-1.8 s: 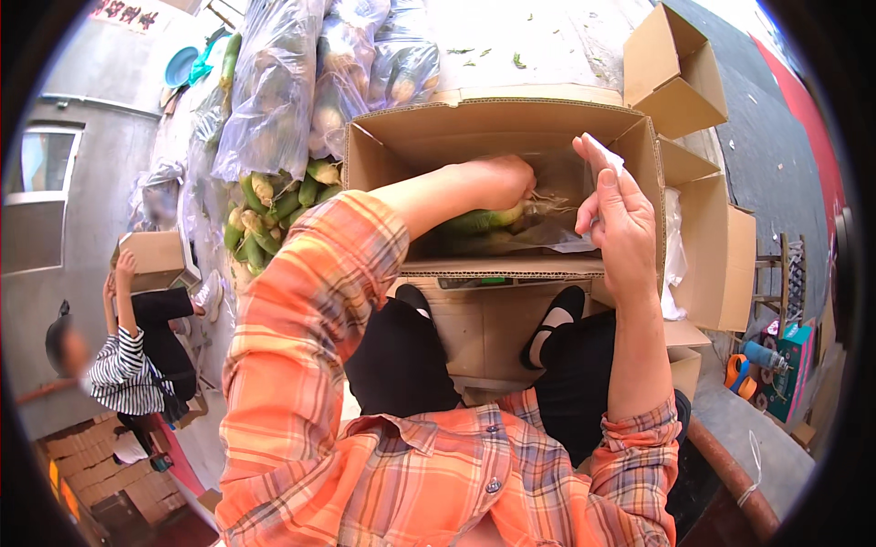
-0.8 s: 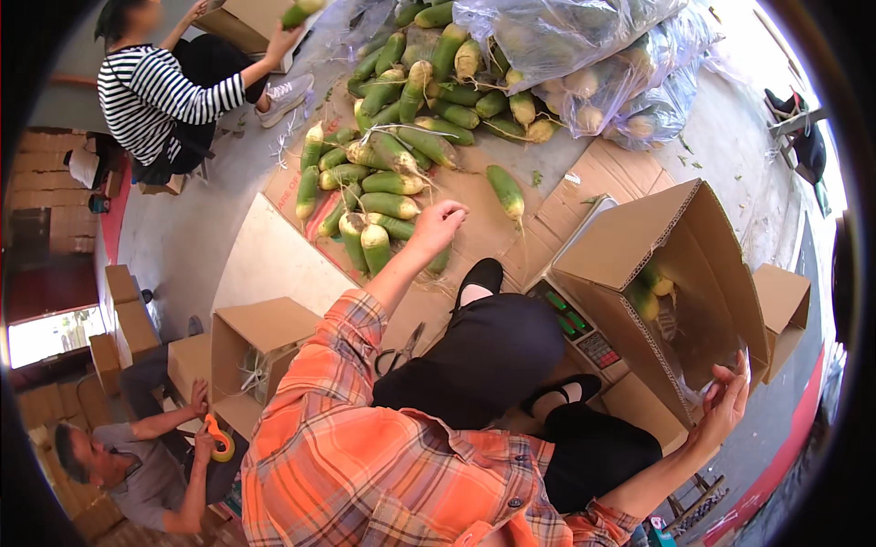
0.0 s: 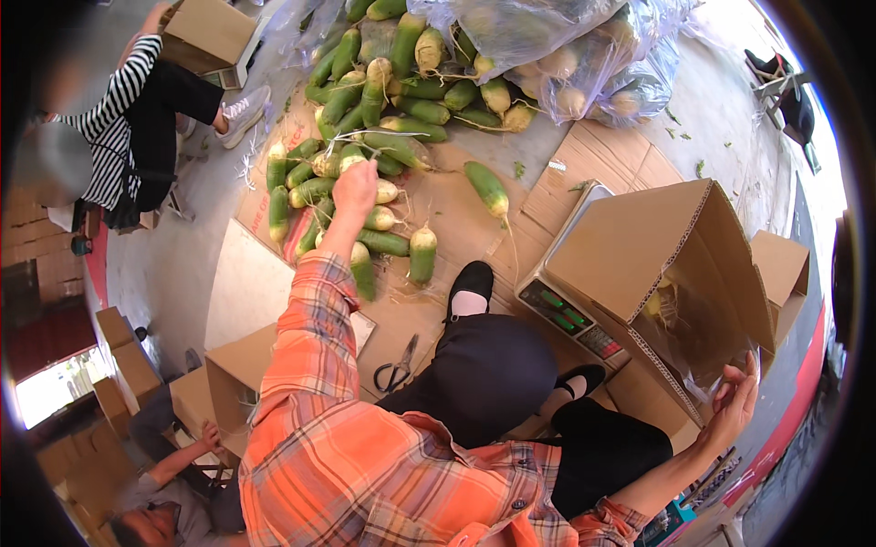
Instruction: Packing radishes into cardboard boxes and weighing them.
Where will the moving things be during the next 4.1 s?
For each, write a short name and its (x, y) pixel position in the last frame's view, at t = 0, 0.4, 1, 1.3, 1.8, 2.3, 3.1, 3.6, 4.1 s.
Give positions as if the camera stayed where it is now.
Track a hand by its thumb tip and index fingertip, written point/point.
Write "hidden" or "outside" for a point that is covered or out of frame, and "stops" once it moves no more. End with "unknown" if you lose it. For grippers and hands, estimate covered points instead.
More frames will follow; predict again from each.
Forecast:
clear plastic liner bag: (701, 376) (696, 366) (719, 383) (730, 382) stops
large green radish: (375, 163) (417, 190) (697, 326) hidden (763, 388) (793, 403) (714, 355) (655, 318) (625, 311)
left hand: (373, 166)/(371, 175) (293, 147)/(308, 173) outside/(540, 161) (710, 81)/(681, 239) (795, 106)/(757, 248) (776, 327)/(747, 337) (709, 314)/(688, 318) (638, 240)/(624, 247) (563, 255)/(554, 245)
right hand: (754, 375)/(753, 354) (749, 370)/(746, 347) (744, 393)/(768, 375) (680, 403)/(699, 359) (798, 364)/(811, 355) (744, 387)/(739, 371) (743, 393)/(743, 360) stops

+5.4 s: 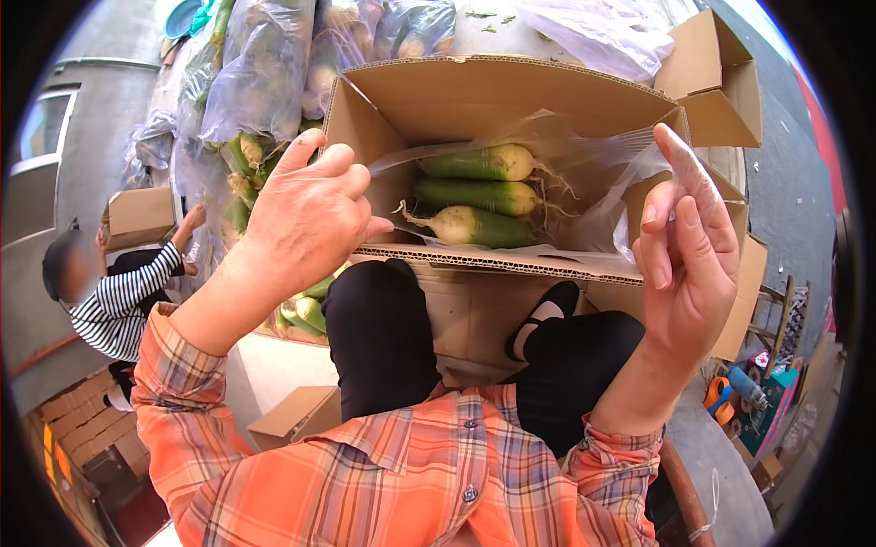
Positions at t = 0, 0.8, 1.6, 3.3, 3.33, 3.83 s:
clear plastic liner bag: (575, 198) (545, 249) (598, 236) (587, 267) (587, 267) (578, 262)
green radish with long root: hidden (286, 219) (286, 219) (522, 199) (522, 195) (482, 181)
left hand: (370, 229)/(342, 221) (393, 210)/(394, 201) (332, 213)/(331, 206) (509, 149)/(510, 158) (509, 146)/(510, 156) (475, 156)/(468, 150)
right hand: (687, 193)/(660, 132) (675, 194)/(668, 155) (670, 178)/(667, 147) (629, 200)/(610, 165) (631, 200)/(611, 166) (629, 189)/(611, 155)

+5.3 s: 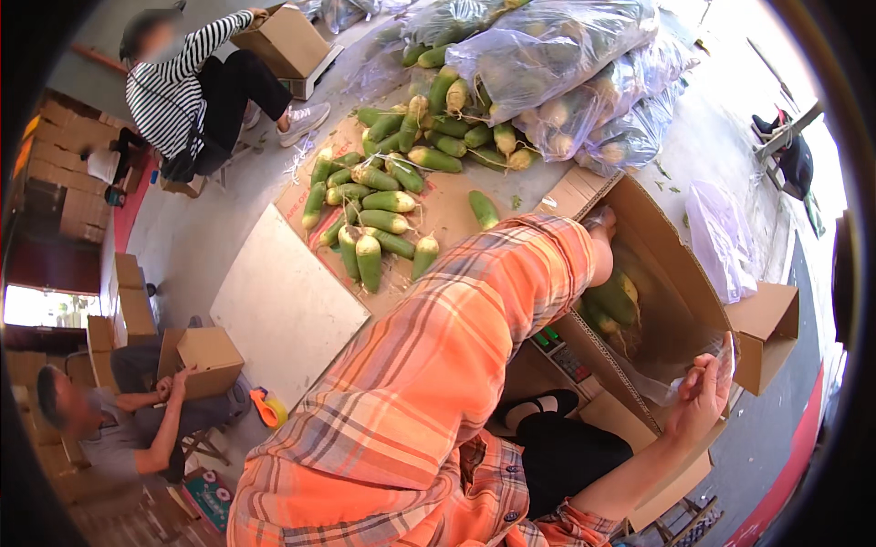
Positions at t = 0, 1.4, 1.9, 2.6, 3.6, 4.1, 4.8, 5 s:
clear plastic liner bag: (664, 369) (669, 367) (670, 370) (654, 341) (667, 368) stops
green radish with pale round end: (404, 172) (390, 167) (438, 210) (435, 250) (575, 196) (679, 299) (645, 284) (622, 301)
left hand: (584, 254)/(595, 244) (412, 186)/(414, 181) (450, 240)/(457, 235) (436, 208)/(428, 215) (557, 94)/(572, 138) (677, 285)/(667, 286) (645, 268)/(628, 271) (633, 278)/(614, 284)
right hand: (716, 358)/(728, 336) (727, 352)/(732, 340) (726, 352)/(731, 342) (716, 348)/(718, 333) (702, 349)/(706, 328) (708, 351)/(715, 328) stops

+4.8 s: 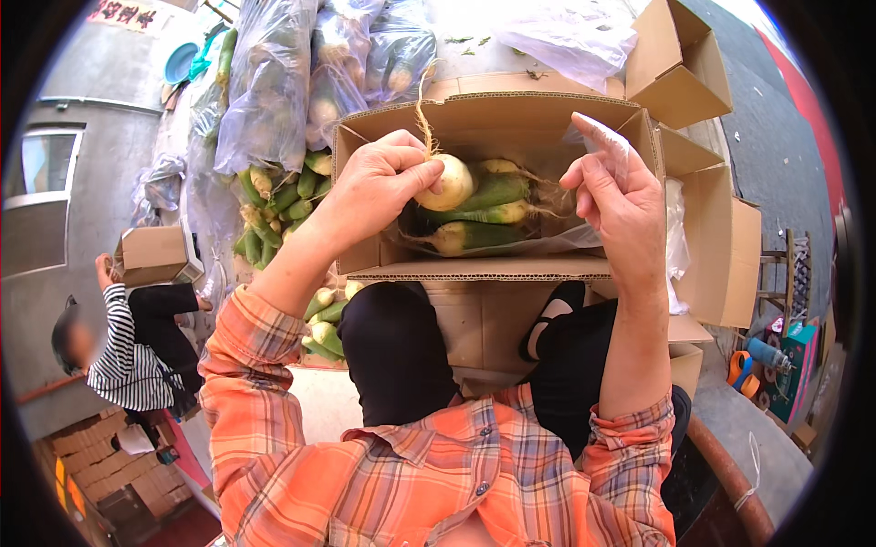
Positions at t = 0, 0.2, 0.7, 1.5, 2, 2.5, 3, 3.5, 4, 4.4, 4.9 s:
green radish with long root: (493, 190) (493, 190) (493, 190) (493, 190) (500, 188) (508, 185) (486, 214) (470, 210) (485, 208) (471, 210) (461, 208)
green radish with pale round end: (445, 183) (439, 222) (469, 186) (454, 166) (433, 164) (451, 171) stops
left hand: (438, 168)/(434, 184) (438, 187)/(433, 208) (451, 155)/(453, 183) (481, 176)/(464, 174) (505, 180)/(503, 174) (489, 203)/(492, 181) (463, 205)/(448, 187) (378, 195)/(377, 194) (423, 216)/(430, 210) (408, 226)/(403, 223) (378, 172)/(376, 168)
right hand: (587, 158)/(577, 123) (587, 159)/(574, 125) (589, 162)/(576, 130) (585, 162)/(575, 128) (589, 160)/(577, 129) (582, 165)/(571, 128) (583, 166)/(570, 128) (612, 157)/(599, 125) (586, 154)/(566, 124) (605, 155)/(585, 133) (624, 152)/(600, 131)

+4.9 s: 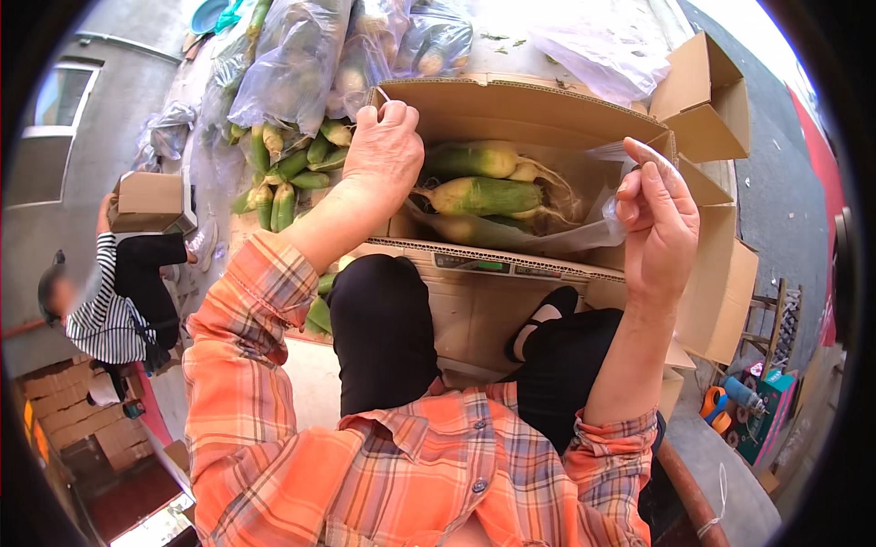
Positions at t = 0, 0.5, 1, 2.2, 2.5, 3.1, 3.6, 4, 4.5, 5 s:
clear plastic liner bag: (582, 219) (559, 195) (610, 212) (586, 217) (580, 221) (597, 230) (604, 221) (596, 258) (621, 244) (635, 230)
green radish with dirty end: hidden hidden (308, 314) (326, 315) (273, 275) (421, 147) (554, 235) (549, 232) stops
left hand: (402, 145)/(401, 141) (409, 135)/(408, 134) (362, 291)/(359, 287) (301, 307)/(308, 304) (206, 290)/(216, 289) outside/(220, 50) (579, 209)/(570, 222) (572, 258)/(567, 261) (394, 237)/(395, 212) (360, 311)/(363, 310)
right hand: (651, 169)/(631, 145) (679, 157)/(659, 130) (681, 159)/(665, 131) (650, 160)/(636, 135) (642, 181)/(638, 148) (639, 192)/(634, 157) (640, 192)/(635, 154) (635, 191)/(627, 154) (650, 181)/(644, 153) (667, 164)/(663, 143)

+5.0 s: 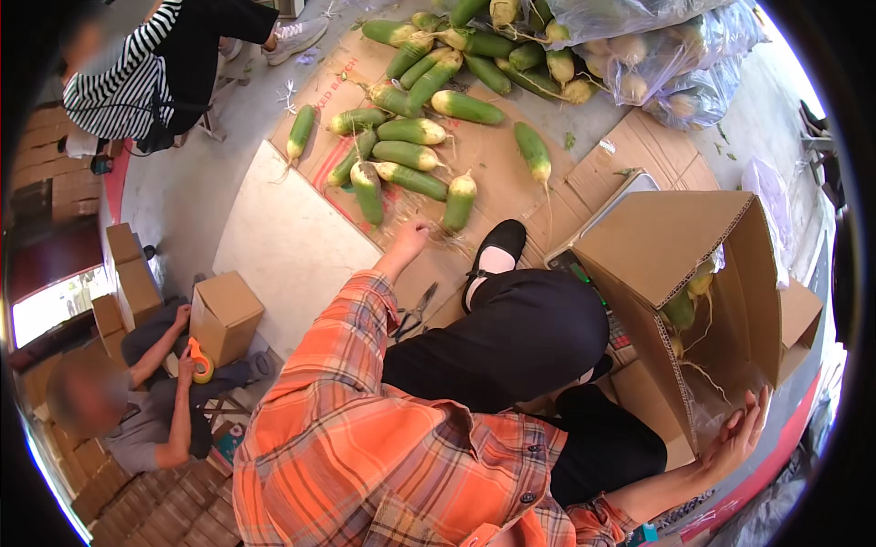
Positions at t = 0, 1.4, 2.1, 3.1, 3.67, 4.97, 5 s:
green radish with yellowish end: (367, 191) (369, 201) (383, 220) (754, 408) hidden (663, 345) (663, 345)
left hand: (431, 232)/(432, 231) (371, 162)/(350, 159) (393, 176)/(384, 178) (782, 384)/(759, 384) (663, 394)/(664, 388) (446, 144)/(448, 136) (445, 142)/(447, 136)

